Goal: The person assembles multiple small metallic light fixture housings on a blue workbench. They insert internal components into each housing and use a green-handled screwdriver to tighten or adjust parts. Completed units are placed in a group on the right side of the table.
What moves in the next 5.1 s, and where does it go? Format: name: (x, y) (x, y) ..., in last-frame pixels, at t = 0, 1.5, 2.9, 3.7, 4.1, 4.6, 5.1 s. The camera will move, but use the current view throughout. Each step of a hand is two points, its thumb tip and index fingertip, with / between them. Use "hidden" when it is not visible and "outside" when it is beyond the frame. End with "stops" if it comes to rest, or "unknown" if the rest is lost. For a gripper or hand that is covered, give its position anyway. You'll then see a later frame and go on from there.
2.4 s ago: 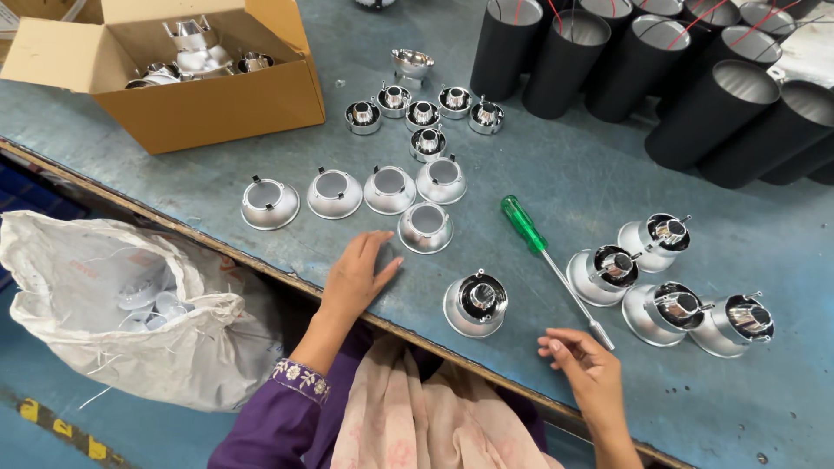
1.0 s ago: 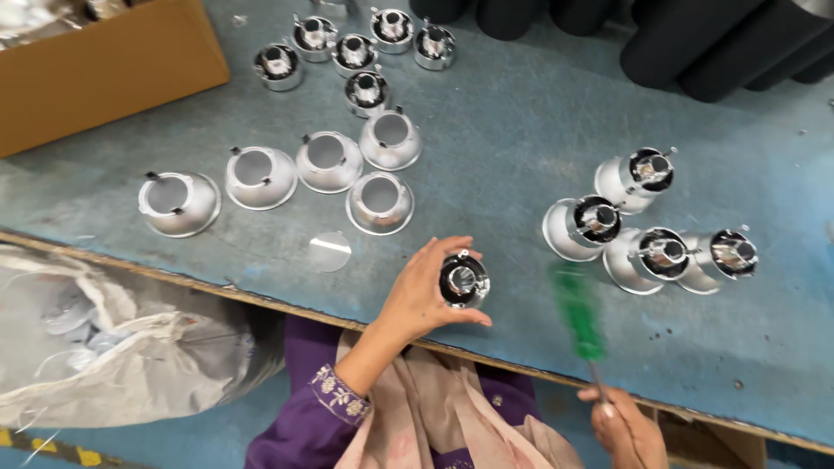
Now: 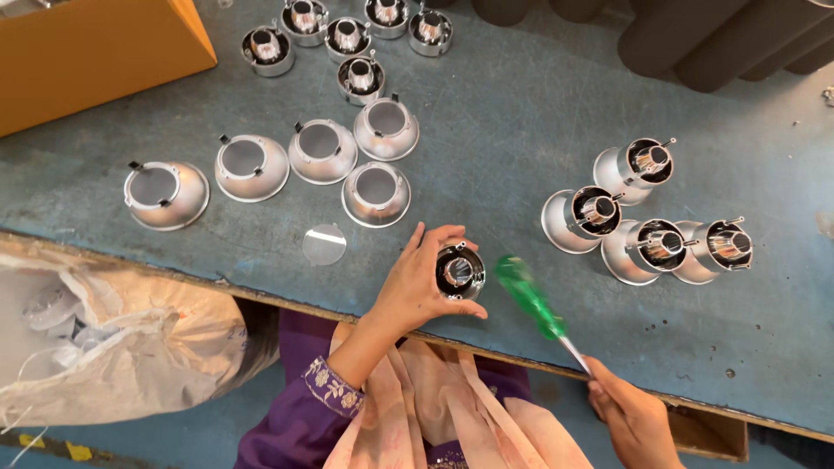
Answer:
green-handled screwdriver: (553, 326) (562, 340) (574, 303) (628, 249) (624, 243) (617, 242) (616, 233)
silver housing with chrome insert: (459, 272) (478, 267) (480, 269) (585, 143) stops
silver cone housing: (387, 129) (387, 129) (387, 129) (387, 129) (393, 121) (472, 230) (477, 241)
left hand: (486, 317)/(459, 229) (496, 311)/(474, 234) (488, 308)/(462, 223) (584, 171)/(575, 106) (389, 134)/(385, 109) (453, 233)/(459, 226) (370, 105)/(355, 52)
right hand: (591, 387)/(585, 359) (593, 406)/(583, 377) (615, 380)/(594, 331) (604, 317)/(593, 289) (601, 312)/(589, 286) (593, 313)/(584, 286) (597, 306)/(586, 279)

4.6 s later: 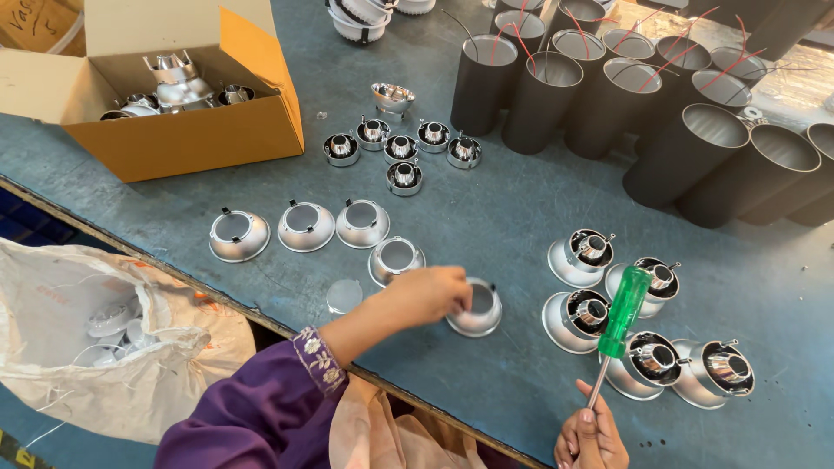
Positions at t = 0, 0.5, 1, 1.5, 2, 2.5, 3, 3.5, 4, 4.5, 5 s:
green-handled screwdriver: (611, 347) (607, 336) (600, 339) (523, 265) (508, 290) (508, 293) (512, 297) (512, 296) (512, 301) (542, 391) (585, 407)
silver cone housing: (474, 306) (477, 316) (477, 316) (477, 316) (477, 316) (469, 327) (469, 330) (467, 330) (471, 337) (471, 332) (473, 330)
chrome reflector insert: (404, 179) (414, 176) (477, 298) (460, 363) (442, 327) (469, 322) stops
left hand: (457, 304)/(463, 299) (414, 197)/(411, 160) (486, 329)/(479, 268) (482, 389)/(462, 333) (463, 354)/(452, 296) (480, 351)/(478, 290) (487, 368)/(479, 294) (483, 355)/(481, 299) (482, 351)/(482, 307) (485, 366)/(478, 282) (484, 361)/(480, 289)
right hand: (583, 414)/(578, 386) (585, 403)/(578, 377) (581, 405)/(574, 379) (526, 326)/(524, 317) (516, 355)/(515, 337) (496, 369)/(511, 341) (498, 368)/(512, 343) (498, 363)/(512, 341) (507, 363)/(513, 345) outside/(575, 427) outside/(574, 445)

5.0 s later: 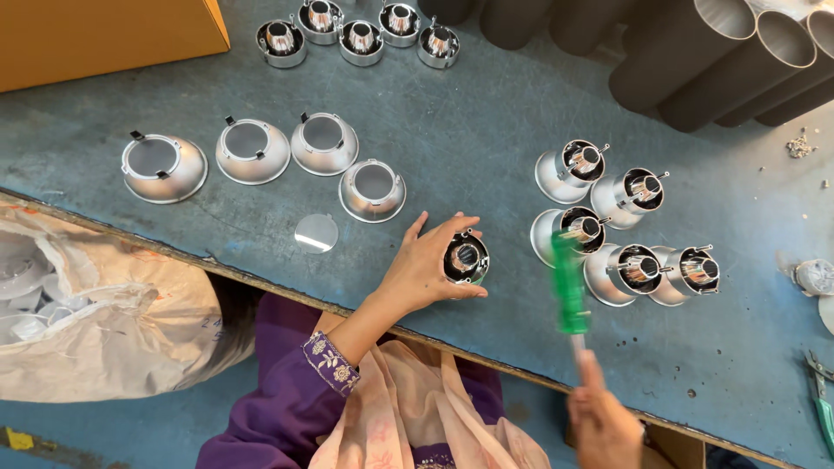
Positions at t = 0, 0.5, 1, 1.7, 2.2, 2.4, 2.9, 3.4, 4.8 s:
green-handled screwdriver: (573, 322) (529, 325) (558, 282) (519, 256) (524, 282) (581, 287) (565, 275) (604, 253) (587, 255)
silver cone housing: (463, 262) (448, 268) (450, 251) (449, 245) (462, 266) (470, 267) (476, 270) (520, 156) (517, 158)
chrome reflector insert: (465, 258) (462, 251) (455, 237) (455, 232) (472, 253) (480, 258) (486, 261) (529, 137) (532, 138)
left hand: (483, 296)/(474, 221) (438, 286)/(475, 223) (471, 267)/(452, 199) (467, 267)/(447, 204) (479, 292)/(464, 217) (488, 295)/(454, 214) (492, 291)/(478, 228) (542, 153)/(519, 110) (447, 86)/(442, 44)
right hand: (566, 395)/(565, 358) (550, 396)/(546, 362) (572, 361)/(569, 321) (551, 329)/(547, 289) (551, 351)/(551, 315) (587, 368)/(590, 328) (565, 344)/(562, 311) (580, 319)/(567, 294) (563, 320)/(556, 295)

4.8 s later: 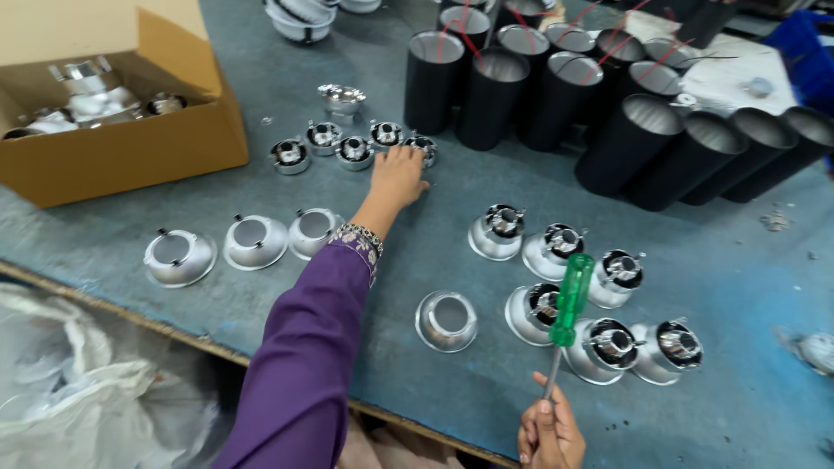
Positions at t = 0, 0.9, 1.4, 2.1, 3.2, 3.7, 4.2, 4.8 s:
green-handled screwdriver: (563, 335) (562, 329) (560, 332) (550, 340) (539, 352) (483, 351) (552, 458) (534, 468)
silver cone housing: (447, 320) (447, 320) (447, 320) (447, 323) (452, 363) (457, 418) stops
chrome reflector insert: (420, 151) (445, 330) (440, 337) (451, 339) (453, 350) (458, 375) (451, 380) (452, 385)
left hand: (426, 186)/(420, 154) (424, 343)/(420, 331) (446, 356)/(437, 288) (455, 358)/(462, 297) (464, 394)/(462, 332) (465, 446)/(469, 364) stops
right hand: (543, 403)/(538, 376) (546, 398)/(537, 369) (543, 406)/(535, 376) (539, 416)/(526, 386) (515, 424)/(519, 394) (469, 449)/(482, 395) outside outside

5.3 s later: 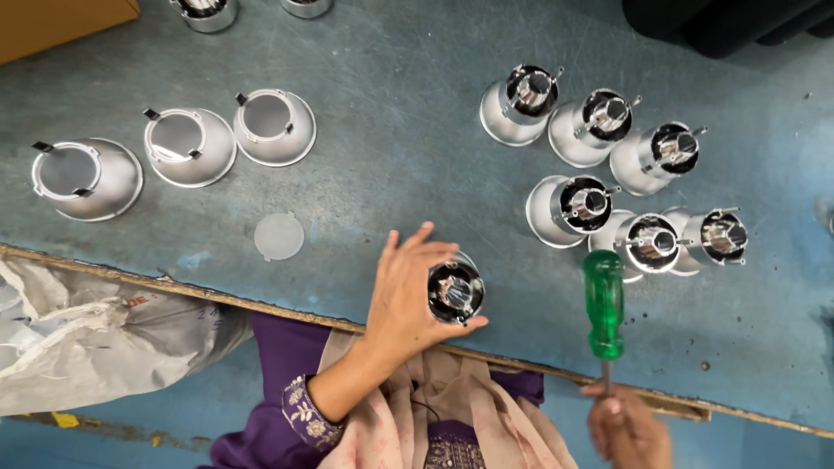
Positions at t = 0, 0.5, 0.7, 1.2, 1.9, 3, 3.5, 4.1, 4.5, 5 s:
green-handled screwdriver: (606, 345) (520, 324) (543, 316) (530, 317) (521, 316) (553, 342) (588, 318) (513, 314) (604, 252) (606, 230)
silver cone housing: (453, 288) (457, 285) (455, 281) (445, 288) (463, 286) (455, 278) (445, 273) (438, 279) (444, 273) (506, 172)
chrome reflector insert: (456, 290) (460, 287) (458, 283) (451, 281) (467, 282) (467, 275) (455, 269) (448, 274) (457, 269) (525, 159)
left hand: (487, 327)/(453, 254) (488, 320)/(441, 251) (486, 316)/(439, 249) (458, 336)/(450, 244) (467, 331)/(460, 247) (462, 323)/(458, 242) (462, 318)/(434, 219) (446, 320)/(429, 227) (455, 311)/(456, 235) (501, 187)/(493, 117)
right hand: (601, 399)/(585, 387) (546, 397)/(544, 365) (558, 393)/(555, 361) (551, 395)/(541, 364) (541, 397)/(526, 369) (585, 398)/(588, 368) (617, 356)/(617, 333) (568, 360)/(557, 325) (584, 317)/(567, 282) (582, 296)/(568, 262)

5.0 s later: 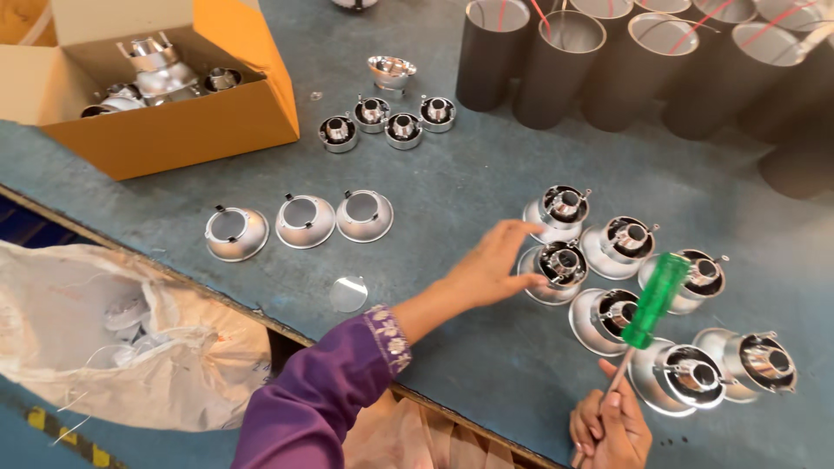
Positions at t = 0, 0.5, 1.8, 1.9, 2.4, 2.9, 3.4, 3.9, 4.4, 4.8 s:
green-handled screwdriver: (637, 336) (641, 337) (639, 337) (634, 333) (636, 337) (563, 322) (556, 326) (558, 328) (554, 324) (549, 325)
silver cone housing: (364, 215) (376, 214) (495, 331) (495, 331) (497, 344) (509, 374) (513, 382) (512, 383) (506, 375) (505, 377)
chrome reflector insert: (403, 130) (403, 130) (474, 264) (490, 303) (505, 334) (513, 360) (512, 351) (513, 355) stops
left hand: (540, 283)/(535, 229) (395, 223)/(377, 181) (467, 295)/(477, 250) (479, 337)/(495, 288) (500, 373)/(514, 323) (521, 407)/(519, 357) (523, 402)/(533, 345) (527, 419)/(525, 343) (529, 421)/(519, 344) (525, 408)/(517, 347)
right hand: (616, 397)/(602, 363) (618, 401)/(607, 366) (620, 394)/(605, 361) (617, 392)/(602, 361) (616, 394)/(602, 362) (540, 400)/(551, 359) (533, 407)/(544, 363) (535, 410)/(546, 364) (530, 408)/(543, 360) (529, 409)/(540, 361)

